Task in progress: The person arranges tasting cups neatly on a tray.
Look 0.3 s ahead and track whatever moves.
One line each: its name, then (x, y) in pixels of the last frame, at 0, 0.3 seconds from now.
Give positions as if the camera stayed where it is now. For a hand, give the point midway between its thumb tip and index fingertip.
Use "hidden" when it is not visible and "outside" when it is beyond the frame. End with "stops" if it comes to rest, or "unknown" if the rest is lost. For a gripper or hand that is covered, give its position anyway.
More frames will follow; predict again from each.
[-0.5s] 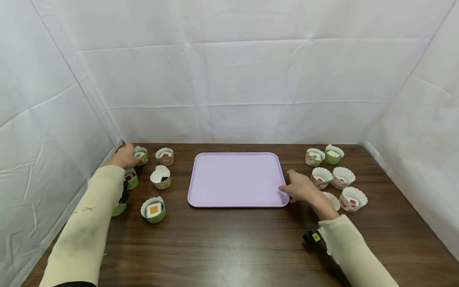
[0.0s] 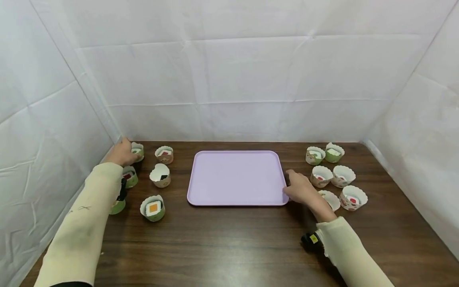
green paper cup with green-centered sushi: (137, 152) (137, 142)

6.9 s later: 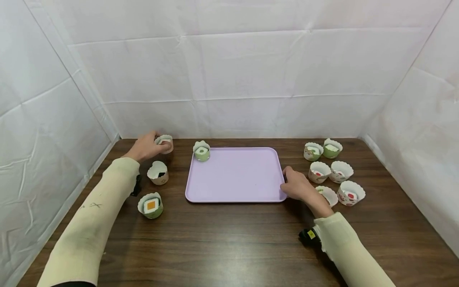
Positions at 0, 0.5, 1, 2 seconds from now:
pink paper cup with red-centered sushi: (164, 144) (172, 136) (185, 132) (215, 140)
left hand: (170, 143) (178, 135) (192, 132) (220, 141)

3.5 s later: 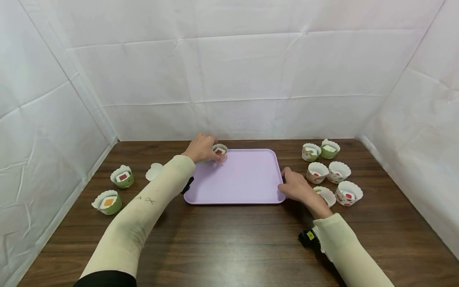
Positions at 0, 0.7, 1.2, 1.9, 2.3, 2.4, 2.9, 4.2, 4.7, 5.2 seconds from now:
green paper cup with red-centered sushi: (122, 177) (122, 177) (122, 177) (122, 177) (122, 177) (122, 177) (122, 177) (124, 175) (127, 168) (134, 162)
left hand: (222, 153) (215, 141) (190, 146) (143, 149) (134, 155) (133, 157) (131, 165) (130, 170) (133, 162) (140, 157)

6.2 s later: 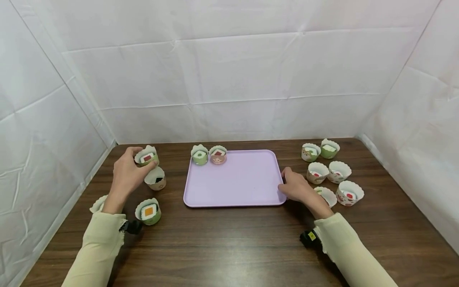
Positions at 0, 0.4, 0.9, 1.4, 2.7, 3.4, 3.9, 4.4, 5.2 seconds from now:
green paper cup with red-centered sushi: (147, 158) (155, 157) (167, 155) (198, 156) (236, 151) (236, 154) stops
left hand: (154, 153) (161, 152) (173, 151) (203, 152) (241, 149) stops

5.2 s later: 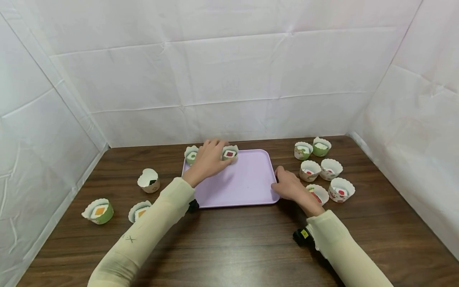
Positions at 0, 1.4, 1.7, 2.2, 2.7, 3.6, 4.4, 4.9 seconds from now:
left hand: (234, 152) (169, 160) (161, 163) (159, 172) (159, 176) (158, 177) (157, 175) (156, 170)

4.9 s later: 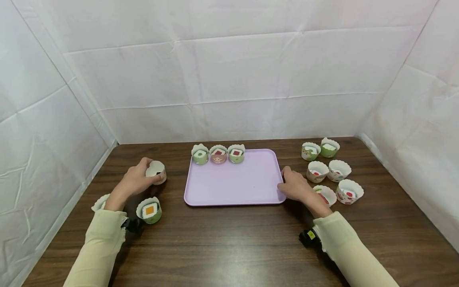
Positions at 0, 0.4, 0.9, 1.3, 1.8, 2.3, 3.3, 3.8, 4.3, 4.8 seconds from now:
pink paper cup with black-and-white rice ball: (156, 173) (156, 170) (161, 165) (176, 161) (208, 159) (240, 159) (255, 148) stops
left hand: (163, 167) (164, 163) (168, 158) (183, 155) (214, 154) (245, 155) (259, 146) stops

